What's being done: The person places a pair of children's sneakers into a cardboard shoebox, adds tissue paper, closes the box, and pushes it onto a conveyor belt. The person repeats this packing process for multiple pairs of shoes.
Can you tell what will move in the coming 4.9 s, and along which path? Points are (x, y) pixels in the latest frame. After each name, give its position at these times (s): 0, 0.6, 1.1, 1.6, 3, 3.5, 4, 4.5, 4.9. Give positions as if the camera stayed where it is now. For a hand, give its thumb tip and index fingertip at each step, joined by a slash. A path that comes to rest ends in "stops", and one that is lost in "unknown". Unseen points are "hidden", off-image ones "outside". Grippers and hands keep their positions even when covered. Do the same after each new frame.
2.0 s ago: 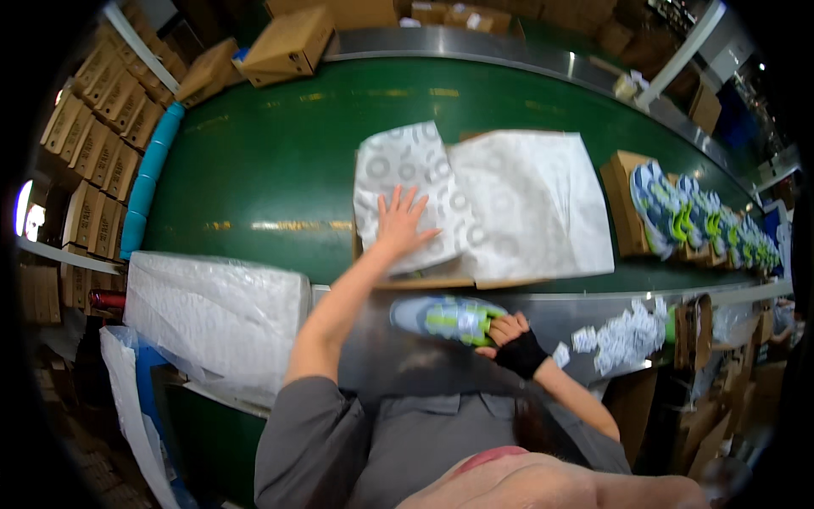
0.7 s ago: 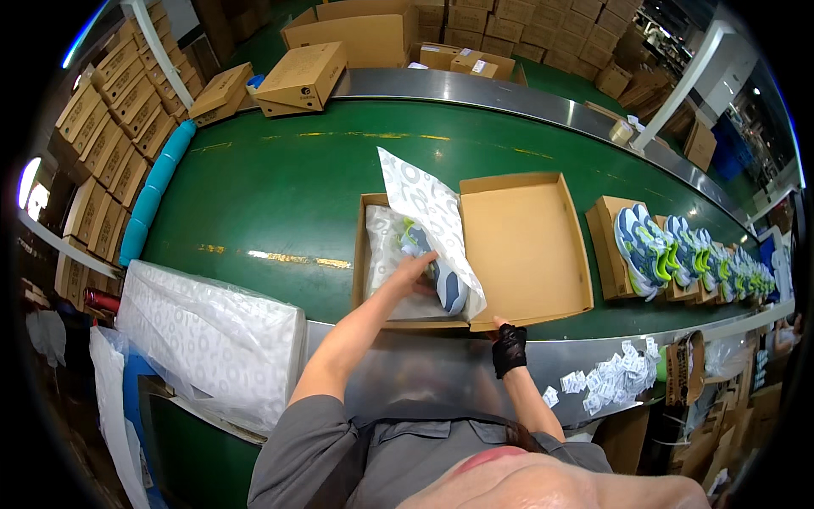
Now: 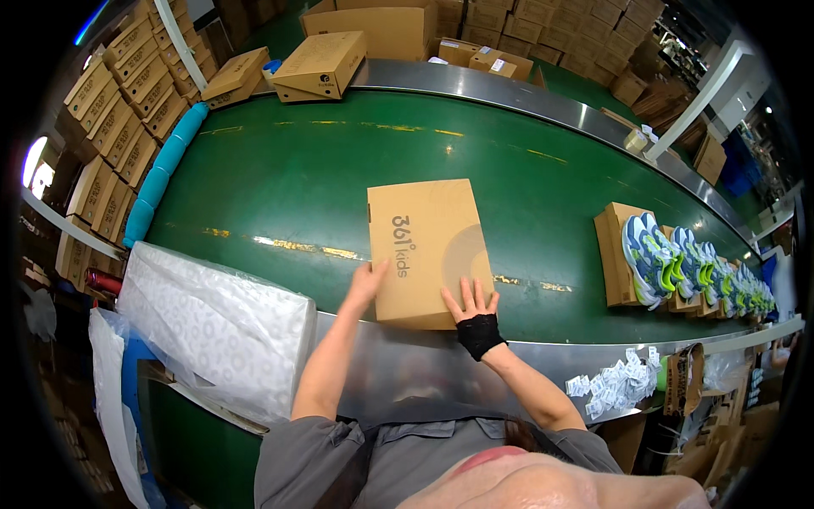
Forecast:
brown cardboard shoebox: (429, 252) (289, 272) hidden hidden hidden hidden hidden hidden hidden
brown cardboard shoebox: (619, 258) (619, 258) (619, 258) (619, 258) (616, 252) (581, 258) (531, 269) (524, 264) (524, 264)
blue and lime sneaker: (642, 261) (642, 261) (642, 261) (643, 264) (454, 392) stops
blue and lime sneaker: (661, 252) (661, 252) (661, 252) (668, 258) (484, 355) (473, 354) stops
small white desiccant packet: hidden hidden hidden hidden hidden hidden (563, 382) (565, 377) (499, 277)
left hand: (388, 263)/(385, 263) (256, 316)/(281, 301) (238, 399)/(251, 393) (230, 409)/(243, 405) (502, 338)/(484, 343) (558, 320)/(559, 280) (460, 318)/(450, 311) (348, 316)/(347, 304) (261, 355)/(243, 348)
right hand: (463, 311)/(447, 289) (542, 309)/(550, 290) (643, 297)/(653, 276) (638, 285)/(646, 265) (600, 289)/(603, 279) (626, 260)/(639, 243) (571, 365)/(570, 362) (555, 377)/(555, 371) (499, 304)/(510, 280)

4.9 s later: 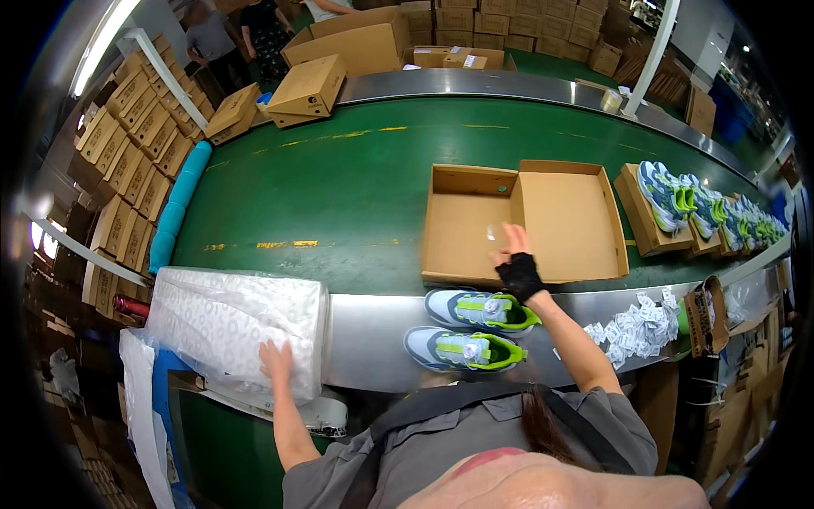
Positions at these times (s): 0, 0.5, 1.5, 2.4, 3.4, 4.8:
brown cardboard shoebox: (521, 225) (520, 226) (500, 218) stops
blue and lime sneaker: (480, 309) (480, 309) (480, 309) (480, 309) (480, 309) (428, 214)
small white desiccant packet: (492, 234) (462, 234) hidden hidden hidden hidden
white patterned tissue sheet: (239, 324) (243, 327) (480, 227) (530, 227) (506, 206) (512, 214)
left hand: (289, 344)/(272, 341) (254, 337)/(253, 338) (439, 262)/(427, 233) (403, 252)/(404, 255) (446, 223)/(446, 218) (413, 221)/(421, 225)
right hand: (496, 259)/(503, 235) (461, 290)/(446, 278) (602, 225)/(606, 220) (552, 334)/(560, 322) (436, 270)/(438, 262) (495, 316)/(495, 306)

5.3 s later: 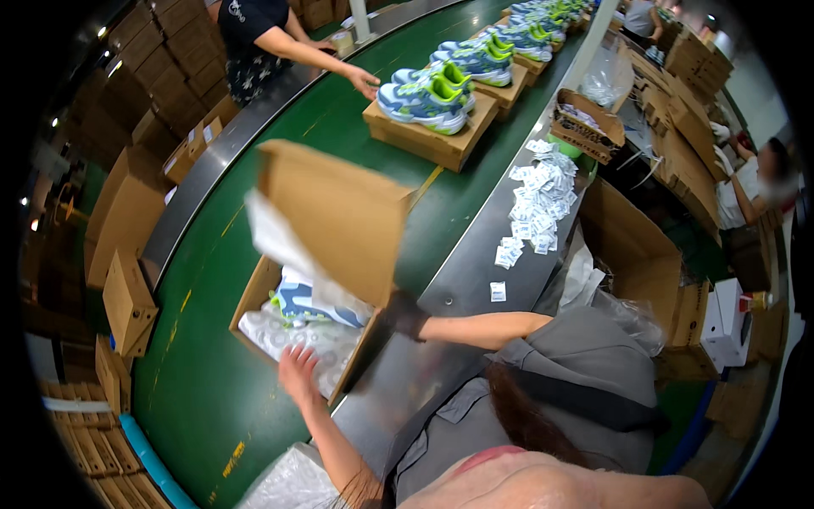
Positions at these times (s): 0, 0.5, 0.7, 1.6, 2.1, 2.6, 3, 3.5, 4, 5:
brown cardboard shoebox: (324, 280) (291, 333) (310, 343) (410, 329) (432, 311) stops
left hand: (285, 354)/(290, 347) (271, 380)/(285, 366) (288, 389)/(303, 372) (389, 347)/(347, 336) (452, 329)/(413, 310) (463, 324)/(420, 307) (459, 321)/(418, 298) (465, 333)/(430, 308) (469, 343)/(435, 320) (463, 315)/(428, 299)
right hand: (373, 310)/(370, 293) (360, 331)/(329, 326) (383, 336)/(351, 331) (498, 330)/(476, 328) (439, 337)/(427, 323) (375, 317)/(363, 304) (373, 303)/(363, 293) (387, 305)/(376, 295) (397, 304)/(391, 299) (381, 299)/(378, 295)

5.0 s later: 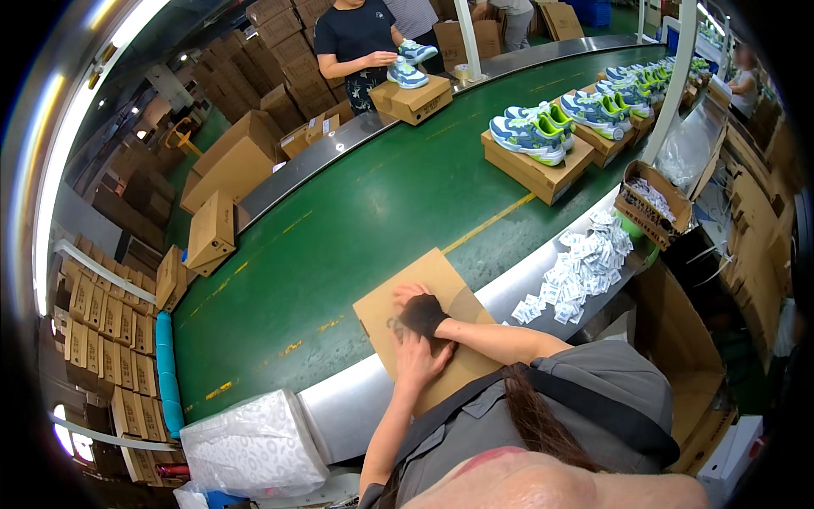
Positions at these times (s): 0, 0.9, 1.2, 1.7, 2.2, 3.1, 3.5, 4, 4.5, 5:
brown cardboard shoebox: (430, 328) (430, 328) (430, 328) (430, 328) (430, 328) (430, 321) (429, 320) (429, 318) (296, 404) outside
left hand: (452, 344)/(428, 319) (452, 342)/(432, 318) (452, 340)/(432, 316) (452, 339)/(431, 316) (451, 340)/(429, 312) (391, 361)/(383, 354) (396, 361)/(405, 354) (384, 352)/(401, 346) (303, 459)/(307, 439) (307, 466)/(319, 455)
right hand: (400, 307)/(398, 304) (403, 302)/(400, 299) (404, 300)/(402, 296) (404, 299)/(402, 295) (403, 298)/(402, 294) (429, 302)/(425, 288) (452, 285)/(451, 273) (471, 309)/(468, 309) (422, 357)/(420, 347) (515, 340)/(514, 329)

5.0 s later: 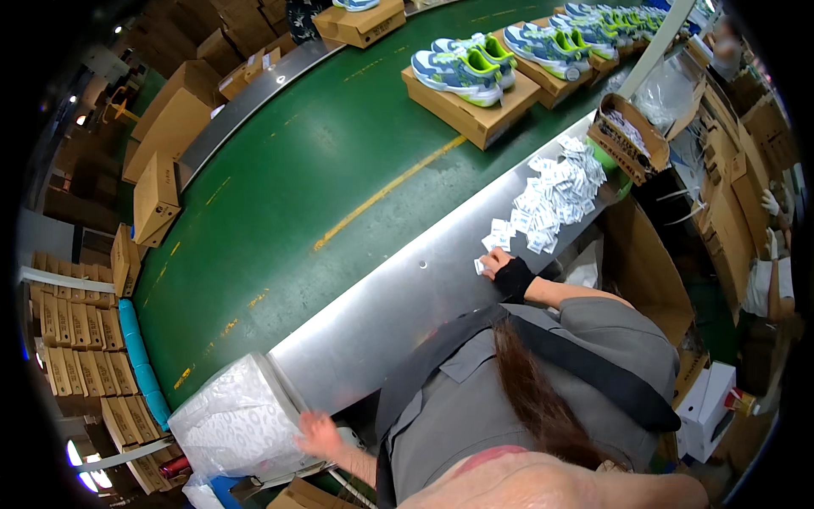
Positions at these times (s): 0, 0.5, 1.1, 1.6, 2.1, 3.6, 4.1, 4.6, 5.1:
brown cardboard shoebox: (472, 104) (472, 104) (472, 104) (472, 104) (472, 104) (371, 185) (360, 199) stops
blue and lime sneaker: (455, 79) (455, 79) (447, 81) (443, 120) (395, 322) (408, 330) stops
blue and lime sneaker: (473, 57) (473, 57) (463, 53) (455, 87) (382, 276) (383, 302) stops
small white desiccant packet: (482, 265) (439, 283) (418, 313) (415, 309) (333, 247) (345, 248) stops
left hand: (292, 431)/(300, 416) (430, 274)/(443, 276) (414, 301)/(418, 303) (412, 306)/(413, 299) (339, 251)/(340, 241) (354, 264)/(352, 276) (304, 290)/(300, 287) (252, 414)/(249, 416) (259, 407)/(261, 415)
right hand: (485, 270)/(483, 259) (448, 270)/(443, 258) (466, 90)/(467, 63) (476, 136)/(477, 116) (436, 300)/(425, 294) (494, 231)/(492, 232) (460, 255)/(458, 243) (460, 259)/(456, 249) (468, 254)/(464, 243)

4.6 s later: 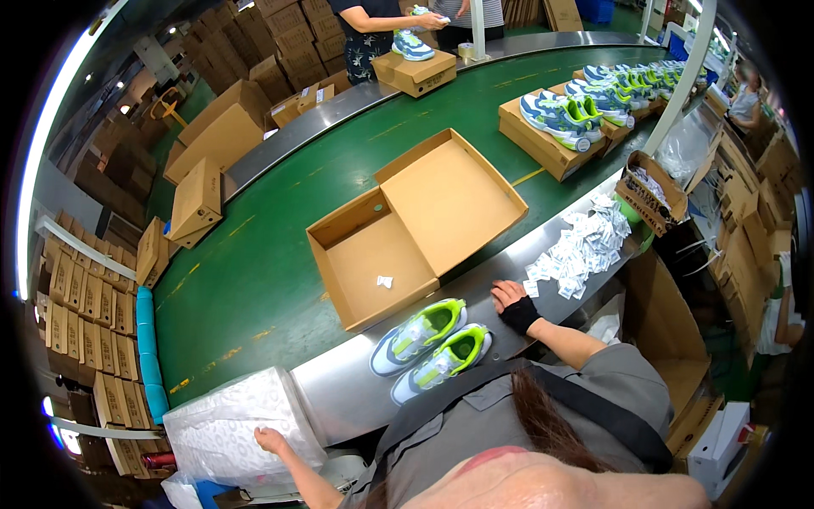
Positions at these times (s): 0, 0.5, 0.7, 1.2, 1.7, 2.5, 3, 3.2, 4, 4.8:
blue and lime sneaker: (441, 364) (441, 364) (441, 364) (441, 364) (441, 364) (441, 364) (441, 364) (431, 362) (351, 262) (354, 314)
white patterned tissue sheet: (238, 426) (240, 421) (239, 422) (233, 379) (282, 266) (401, 214) (401, 235) (390, 228) (311, 259) (345, 227)
left hand: (260, 427)/(256, 428) (269, 422)/(269, 430) (260, 428)/(263, 432) (229, 395)/(235, 391) (333, 270)/(320, 256) (311, 314)/(290, 309) (305, 323)/(310, 323) (316, 322)/(320, 320) (263, 321)/(266, 318) (322, 286)/(318, 276)
right hand: (496, 302)/(494, 291) (503, 298)/(501, 287) (502, 299)/(499, 288) (483, 265)/(488, 247) (375, 263)/(387, 261) (558, 190)/(559, 193) (484, 342)/(482, 334) (463, 354)/(466, 354) (357, 266)/(371, 258) (388, 277)/(387, 262)

